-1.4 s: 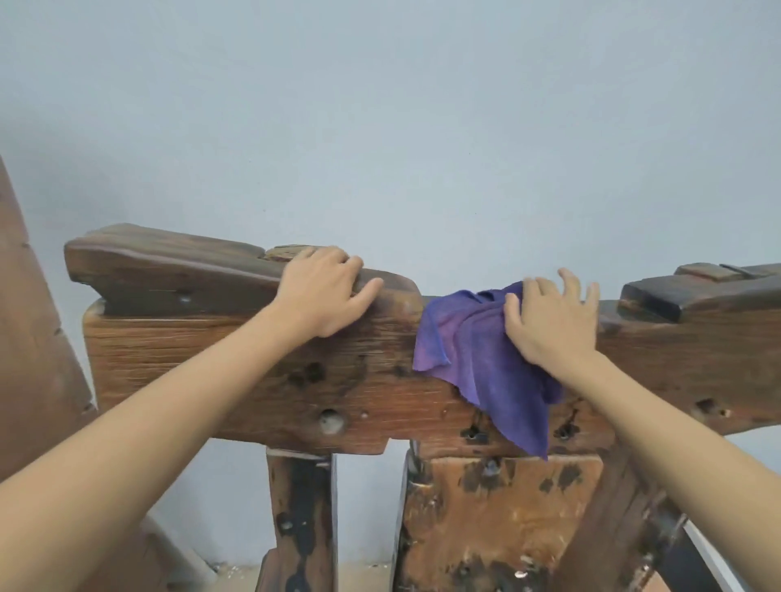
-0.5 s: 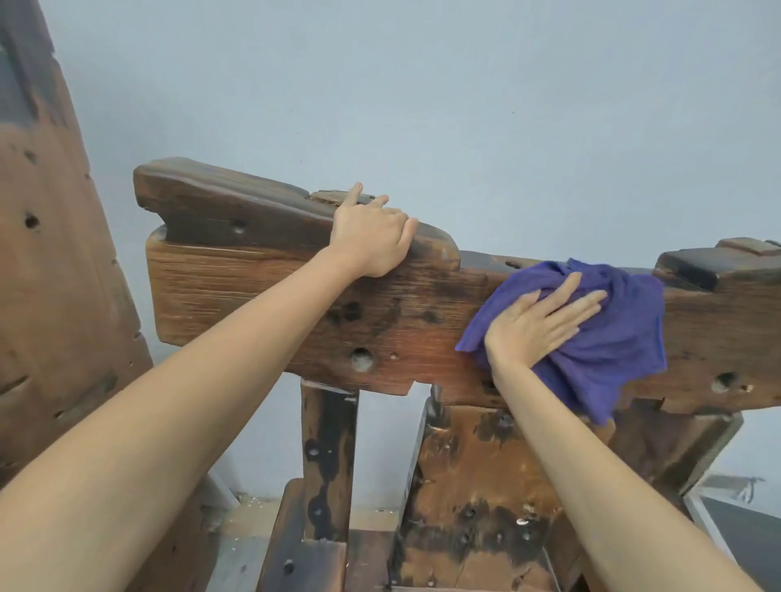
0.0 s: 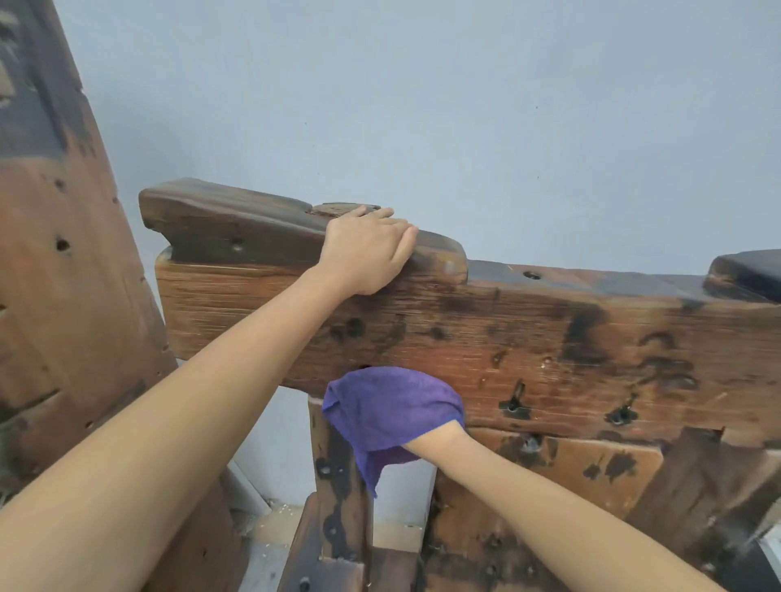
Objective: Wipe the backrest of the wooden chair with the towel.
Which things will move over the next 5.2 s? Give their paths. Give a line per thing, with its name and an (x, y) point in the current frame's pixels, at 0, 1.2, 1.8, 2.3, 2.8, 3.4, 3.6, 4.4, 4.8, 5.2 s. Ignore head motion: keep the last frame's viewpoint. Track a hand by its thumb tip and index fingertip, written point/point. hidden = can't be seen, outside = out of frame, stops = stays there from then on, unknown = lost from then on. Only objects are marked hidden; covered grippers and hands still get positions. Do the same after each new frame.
purple towel: (388, 415) (532, 315) (559, 340) (698, 339) outside outside (706, 323) (661, 339) (740, 387) (724, 482)
left hand: (405, 225)/(392, 246) (400, 221)/(398, 227) (400, 224)/(398, 239) (587, 259)/(542, 271) (636, 283)/(590, 292) (656, 296)/(592, 292) (642, 307)/(613, 294) (592, 294)/(609, 259) (663, 344)/(681, 336) outside
right hand: (401, 442)/(403, 407) (504, 281)/(503, 269) (500, 312)/(498, 288) (684, 373)/(710, 330) outside (695, 280)/(697, 302) (632, 296)/(623, 314) (681, 282)/(655, 265) outside/(778, 213) outside

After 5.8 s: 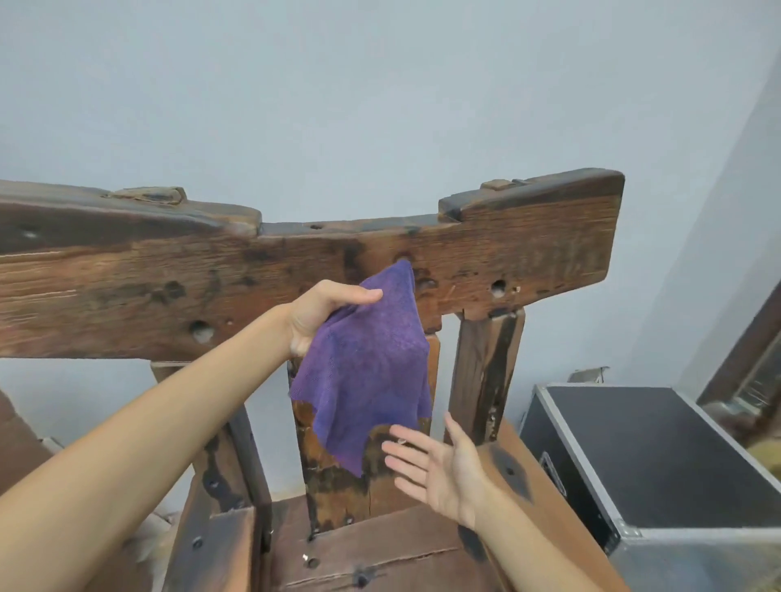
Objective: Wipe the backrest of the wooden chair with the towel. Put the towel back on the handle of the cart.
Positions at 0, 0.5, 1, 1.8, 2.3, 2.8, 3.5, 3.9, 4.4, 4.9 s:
purple towel: (365, 366) (513, 477) outside outside outside outside outside outside hidden hidden
left hand: (383, 303)/(401, 319) (528, 386)/(544, 401) outside outside outside outside outside outside outside unknown
right hand: (442, 417)/(396, 444) (539, 518)/(514, 499) outside outside unknown

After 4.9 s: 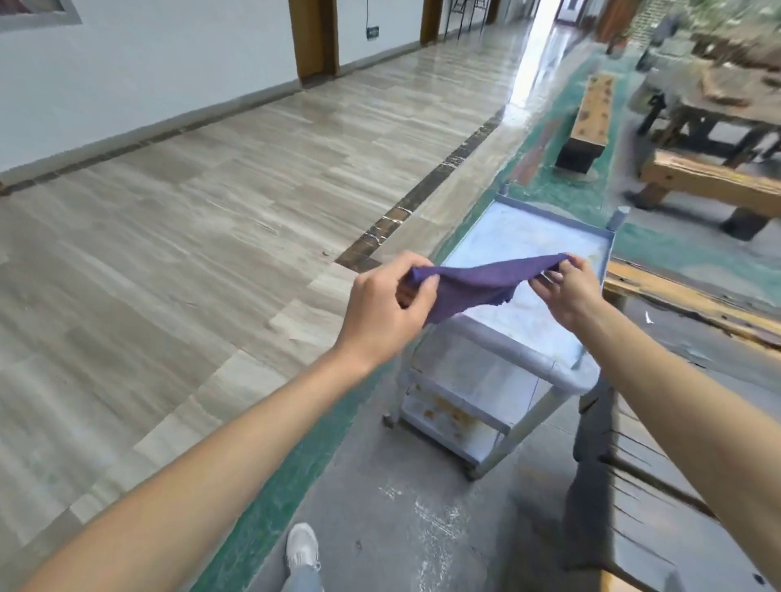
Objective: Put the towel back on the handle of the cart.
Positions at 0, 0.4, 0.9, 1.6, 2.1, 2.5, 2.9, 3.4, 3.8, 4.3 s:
purple towel: (478, 284) (501, 353) (527, 339) (506, 358) (508, 355) (494, 328) (475, 343) (478, 330) (481, 321) (472, 330)
left hand: (431, 278)/(430, 276) (493, 406)/(493, 409) (516, 344)/(519, 358) (517, 345)/(504, 363) (492, 334)/(492, 351) (497, 290)/(505, 310) (450, 306)/(449, 313) (524, 336)/(535, 348) (548, 342)/(534, 329) (545, 333)/(553, 347)
right hand: (560, 268)/(557, 258) (571, 309)/(579, 313) (528, 330)/(541, 321) (497, 425)/(493, 422) (467, 360)/(471, 354) (447, 363)/(456, 402) (416, 351)/(415, 372) (451, 334)/(454, 346) (438, 319)/(436, 328) (413, 334)/(418, 337)

